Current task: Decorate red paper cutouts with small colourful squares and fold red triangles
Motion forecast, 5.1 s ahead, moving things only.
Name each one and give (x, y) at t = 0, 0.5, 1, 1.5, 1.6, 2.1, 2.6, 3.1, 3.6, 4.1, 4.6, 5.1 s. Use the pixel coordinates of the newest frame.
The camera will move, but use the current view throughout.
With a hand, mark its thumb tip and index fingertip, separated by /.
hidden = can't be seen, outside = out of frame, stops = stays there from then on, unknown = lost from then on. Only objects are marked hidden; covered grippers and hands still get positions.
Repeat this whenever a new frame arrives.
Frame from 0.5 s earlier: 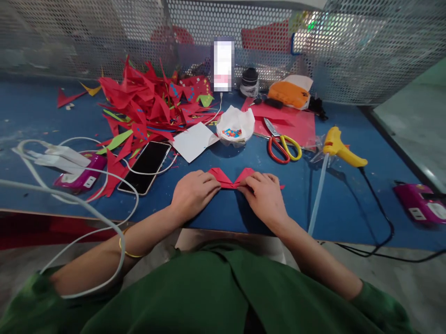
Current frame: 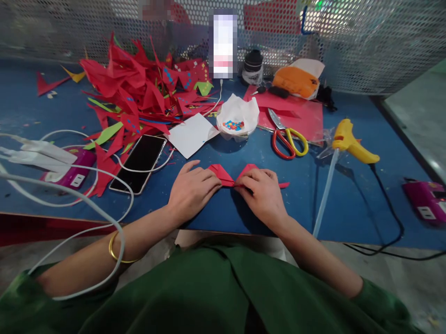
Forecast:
left hand: (221, 184)/(221, 186) (219, 180)/(220, 185) (219, 177)/(220, 181) (229, 189)/(233, 185) (229, 191)/(233, 186) (233, 198)/(238, 184) (237, 203)/(241, 185) (237, 203)/(239, 185) (244, 210)/(239, 192) (244, 209)/(244, 185) stops
right hand: (239, 184)/(235, 186) (241, 181)/(236, 185) (242, 181)/(238, 176) (245, 181)/(240, 174) (245, 181)/(242, 176) (249, 182)/(249, 178) (258, 181)/(258, 177) (260, 181)/(261, 179) (261, 180)/(262, 180) (271, 181)/(275, 177) (285, 183)/(279, 172) (262, 205)/(267, 181)

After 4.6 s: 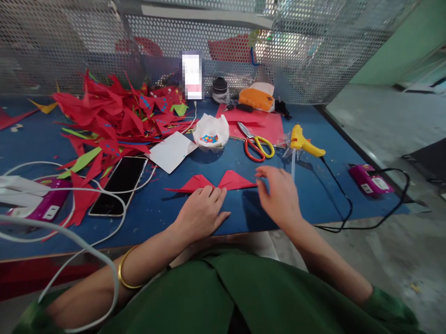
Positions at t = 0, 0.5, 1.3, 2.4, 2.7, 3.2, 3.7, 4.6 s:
left hand: (229, 212)/(225, 190) (228, 210)/(225, 190) (203, 190)/(200, 193) (192, 191)/(185, 196) (187, 191)/(182, 198) (173, 193)/(170, 195) (199, 216)/(199, 196) (207, 222)/(200, 197)
right hand: (258, 183)/(252, 174) (243, 206)/(245, 184) (212, 212)/(208, 193) (205, 214)/(202, 193) (205, 214)/(202, 193) (204, 214)/(199, 194) (207, 214)/(200, 195) (223, 213)/(218, 194)

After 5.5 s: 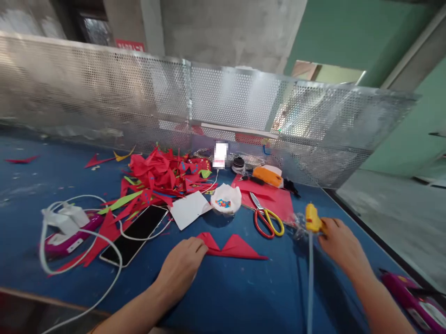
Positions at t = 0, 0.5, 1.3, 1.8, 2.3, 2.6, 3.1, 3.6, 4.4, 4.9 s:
folded red paper butterfly: (222, 251) (227, 252) (230, 255) stops
yellow hot glue gun: (314, 220) (287, 229) (270, 273) (262, 278) (260, 278) (259, 278) (259, 278) (270, 282) (294, 290) (296, 291)
left hand: (199, 254)/(206, 257) (220, 259)/(221, 255) (219, 263)/(223, 262) (218, 270)/(222, 263) (217, 268)/(223, 263) stops
right hand: (324, 233)/(317, 224) (279, 235)/(276, 236) (261, 281)/(264, 289) (251, 285)/(262, 294) (249, 283)/(264, 295) (248, 284)/(264, 297) (247, 283)/(265, 297) (257, 287)/(270, 300) (283, 293)/(298, 309) (285, 293)/(302, 312)

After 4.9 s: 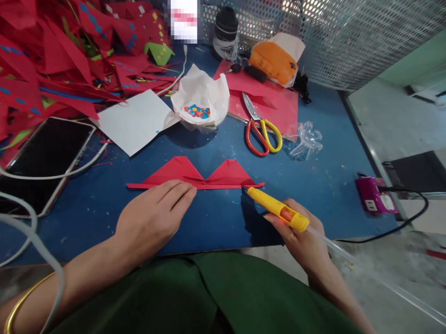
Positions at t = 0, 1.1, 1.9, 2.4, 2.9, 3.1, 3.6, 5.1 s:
folded red paper butterfly: (205, 182) (200, 188) (188, 190) (189, 189) (190, 189) (190, 188) (190, 188) (190, 183)
yellow hot glue gun: (279, 209) (260, 221) (177, 211) (180, 212) (176, 212) (176, 211) (183, 211) (306, 132)
left hand: (184, 202)/(194, 190) (155, 199)/(165, 188) (127, 214)/(141, 199) (128, 213)/(139, 198) (129, 214)/(141, 198) (130, 214)/(139, 198) (128, 213)/(140, 198) (109, 198)/(125, 201)
right hand: (266, 212)/(279, 222) (242, 224)/(239, 223) (161, 220)/(187, 219) (163, 222)/(192, 221) (159, 225)/(192, 222) (159, 223)/(190, 220) (166, 222)/(198, 220) (307, 140)/(300, 138)

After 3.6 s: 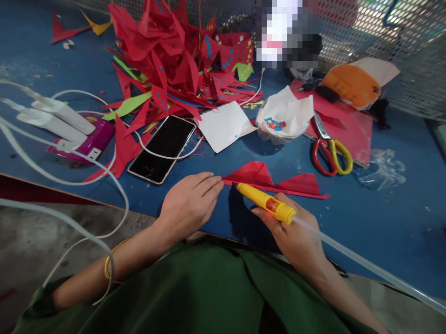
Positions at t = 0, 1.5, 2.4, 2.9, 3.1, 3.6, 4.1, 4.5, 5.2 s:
folded red paper butterfly: (273, 186) (269, 181) (268, 181) (268, 185) (268, 185) (267, 184) (267, 183) stops
yellow hot glue gun: (268, 203) (382, 155) (409, 163) stops
left hand: (218, 193)/(224, 184) (212, 178)/(216, 183) (215, 180)/(217, 183) (216, 180)/(216, 185) (216, 178)/(214, 183) (218, 175)/(219, 175) (255, 215)/(250, 185) (275, 229)/(265, 185) (276, 223)/(267, 187)
right hand: (254, 209)/(268, 215) (387, 165)/(377, 161) (279, 187)/(273, 183) (279, 185)/(272, 187) (280, 185)/(274, 188) (279, 182)/(272, 183) (281, 182)/(275, 179) (286, 180)/(281, 175) (283, 208)/(275, 186)

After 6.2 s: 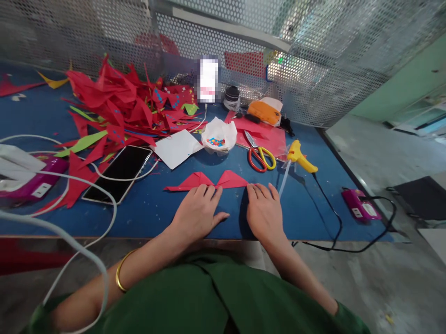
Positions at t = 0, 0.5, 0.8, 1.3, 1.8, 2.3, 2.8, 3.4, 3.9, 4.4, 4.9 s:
folded red paper butterfly: (215, 186) (217, 186) (215, 186) (216, 188) (214, 188) (213, 187) (212, 187) (215, 187) (218, 178) (226, 139) (224, 154)
left hand: (228, 214)/(221, 188) (228, 215)/(222, 190) (219, 213)/(218, 195) (201, 211)/(195, 190) (202, 210)/(199, 191) (212, 208)/(207, 190) (214, 210)/(206, 190) (184, 206)/(178, 195) (198, 190)/(194, 205) (213, 130)/(211, 142) (225, 149)/(217, 158)
right hand: (253, 198)/(247, 186) (253, 198)/(246, 184) (225, 205)/(214, 190) (220, 207)/(213, 192) (218, 205)/(209, 192) (226, 201)/(217, 190) (244, 198)/(237, 184) (247, 192)/(241, 186) (242, 182)/(240, 185) (236, 147)/(235, 145) (228, 159)/(229, 157)

